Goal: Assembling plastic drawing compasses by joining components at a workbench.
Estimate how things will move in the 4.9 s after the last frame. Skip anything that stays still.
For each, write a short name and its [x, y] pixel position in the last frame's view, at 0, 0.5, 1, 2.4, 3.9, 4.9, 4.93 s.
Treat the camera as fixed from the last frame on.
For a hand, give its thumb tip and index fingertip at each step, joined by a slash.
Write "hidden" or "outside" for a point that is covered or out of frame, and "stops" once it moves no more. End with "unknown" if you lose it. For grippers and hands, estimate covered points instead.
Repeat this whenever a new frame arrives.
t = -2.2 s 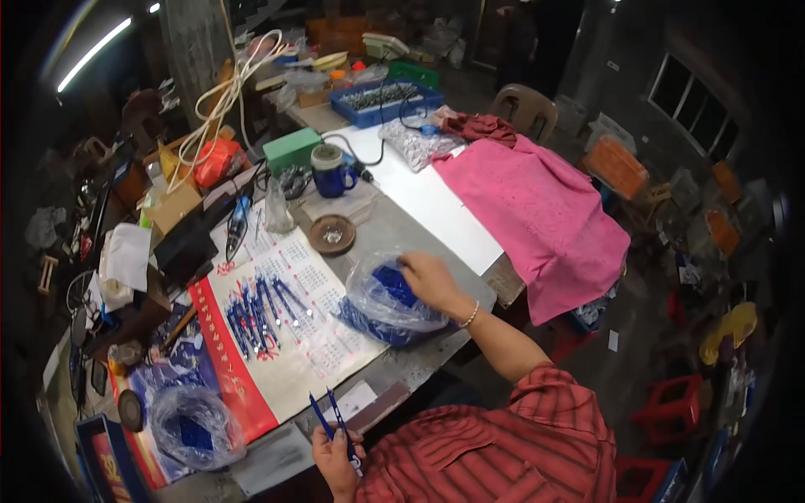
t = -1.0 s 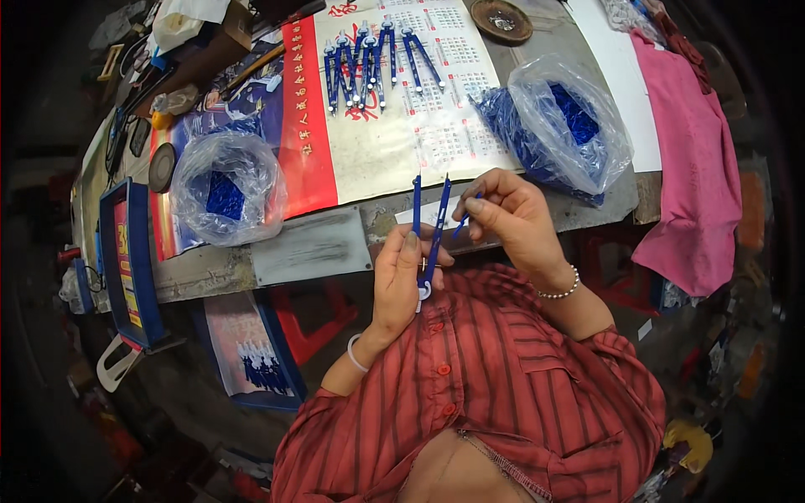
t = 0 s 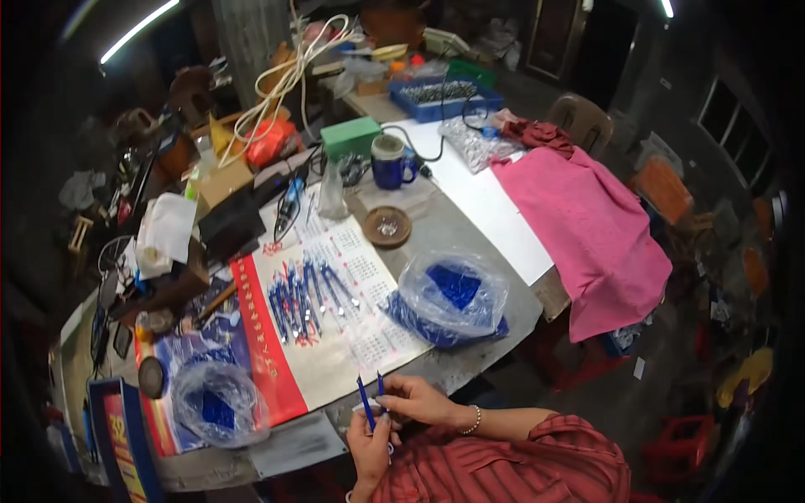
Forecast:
blue drawing compass: [374, 409] [374, 404] [385, 415] [321, 457] [364, 414] stops
left hand: [385, 417]/[382, 410] [387, 412]/[385, 407] [375, 413]/[400, 411] [316, 459]/[324, 458] [370, 427]/[367, 414] stops
right hand: [380, 400]/[378, 399] [381, 394]/[380, 399] [387, 393]/[381, 394] [218, 394]/[221, 392] [360, 406]/[357, 402] [365, 406]/[363, 402] [365, 406]/[363, 402]

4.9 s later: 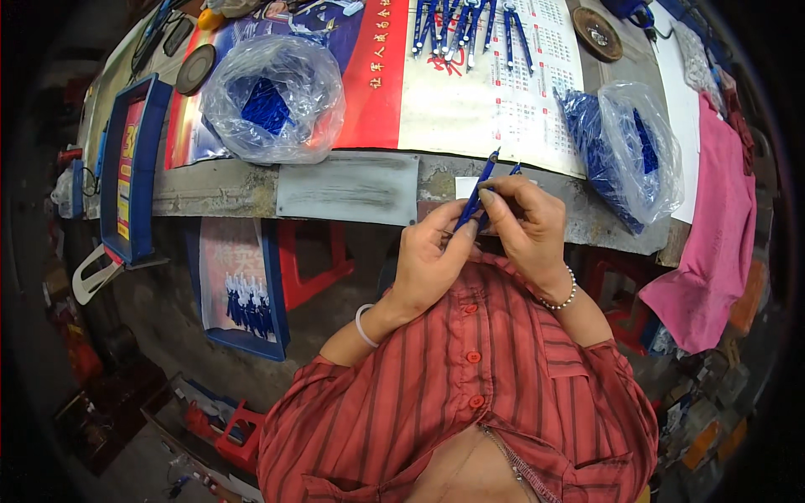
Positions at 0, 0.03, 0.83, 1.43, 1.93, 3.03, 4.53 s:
blue drawing compass: [475, 205] [475, 205] [498, 216] [496, 218] [505, 207] [499, 209] [491, 225]
left hand: [469, 226]/[475, 206] [469, 225]/[475, 206] [482, 228]/[484, 238] [478, 228]/[485, 241] [487, 221]/[491, 233] [482, 223]/[486, 230] [475, 230]/[481, 248]
right hand: [488, 198]/[486, 191] [487, 198]/[486, 191] [489, 190]/[500, 214] [488, 194]/[502, 215] [491, 205]/[490, 209] [493, 187]/[493, 202] [518, 186]/[506, 197]

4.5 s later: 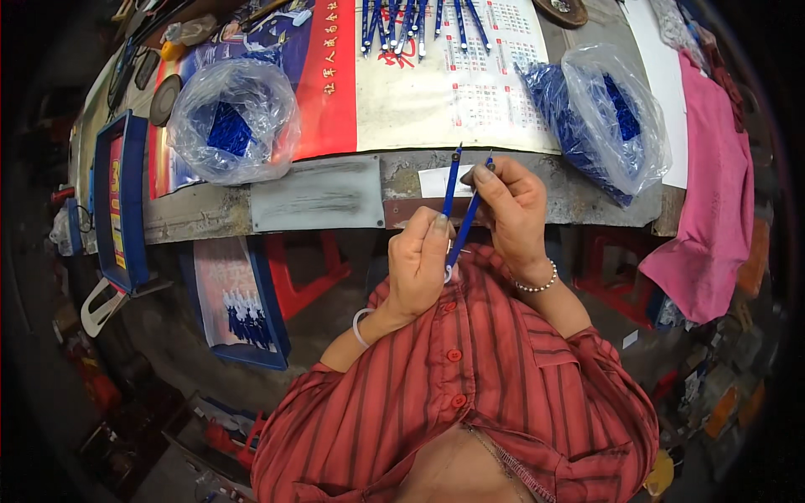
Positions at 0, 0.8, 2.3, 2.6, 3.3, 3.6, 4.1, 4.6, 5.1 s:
blue drawing compass: [457, 214] [465, 212] hidden hidden hidden [449, 179] [474, 169] [461, 131] [458, 131]
left hand: [441, 221]/[451, 239] [477, 228]/[470, 170] [470, 223]/[472, 193] [532, 225]/[543, 210] [455, 190]/[455, 148] [448, 192]/[452, 178] [465, 200]/[470, 192] [457, 163]/[456, 162] [456, 160]/[455, 158]
right hand: [480, 170]/[470, 183] [481, 172]/[491, 168] [493, 198]/[500, 179] [453, 177]/[464, 168] [498, 164]/[513, 158] [469, 215]/[475, 193] [465, 165]/[461, 152] [453, 109]/[461, 128] [449, 113]/[455, 119]

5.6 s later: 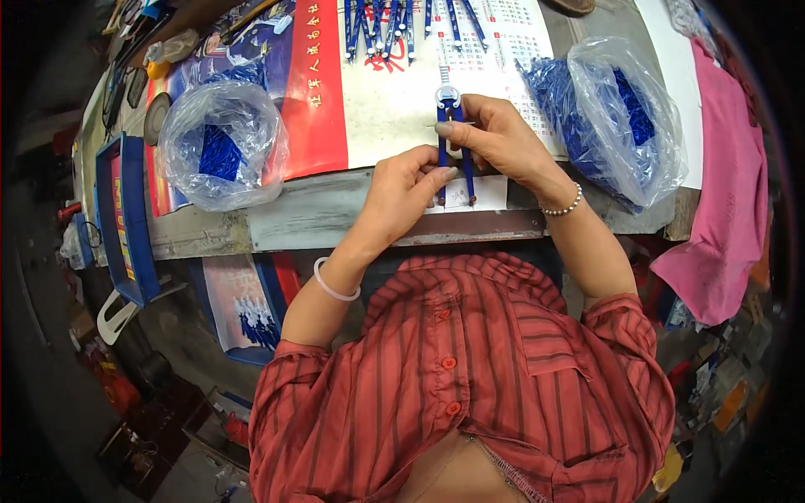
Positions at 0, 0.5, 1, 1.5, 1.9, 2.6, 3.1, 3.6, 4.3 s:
blue drawing compass: [452, 141] [449, 141] [453, 151] [458, 209] [445, 216] [248, 305] [270, 329] [241, 327] hidden
blue drawing compass: [464, 19] [464, 19] [464, 19] [464, 19] [464, 19] [464, 19] [464, 19] [471, 12] [455, 253]
right hand: [441, 128]/[449, 129] [439, 124]/[448, 129] [471, 196]/[465, 167] [470, 269]/[465, 244] [458, 271]/[451, 247] [353, 289]/[341, 270] [349, 275]/[340, 256] [486, 16]/outside [493, 282]/[488, 262]

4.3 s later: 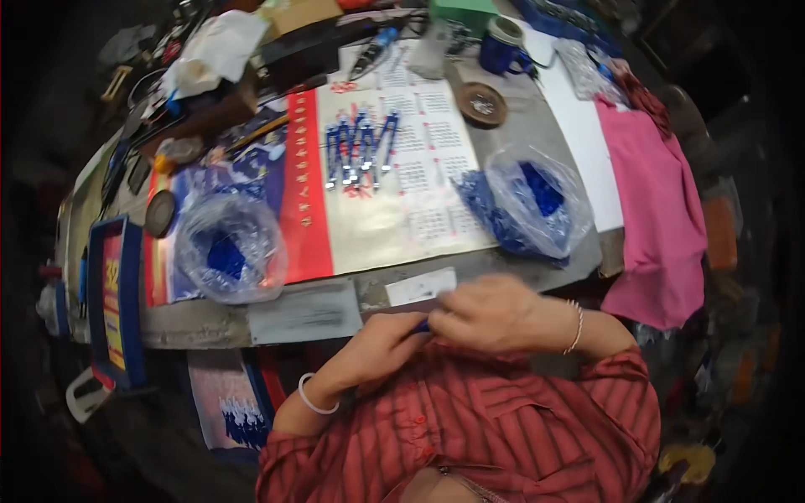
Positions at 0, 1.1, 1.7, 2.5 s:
blue drawing compass: [424, 326] [405, 300] [403, 291] [408, 292]
small blue plastic insert: hidden [520, 208] [421, 283] hidden
left hand: [424, 345]/[433, 325] [413, 311]/[415, 290] [421, 306]/[414, 277] [420, 309]/[411, 281]
right hand: [455, 334]/[448, 319] [523, 199]/[522, 186] [431, 273]/[429, 257] [443, 313]/[441, 298]

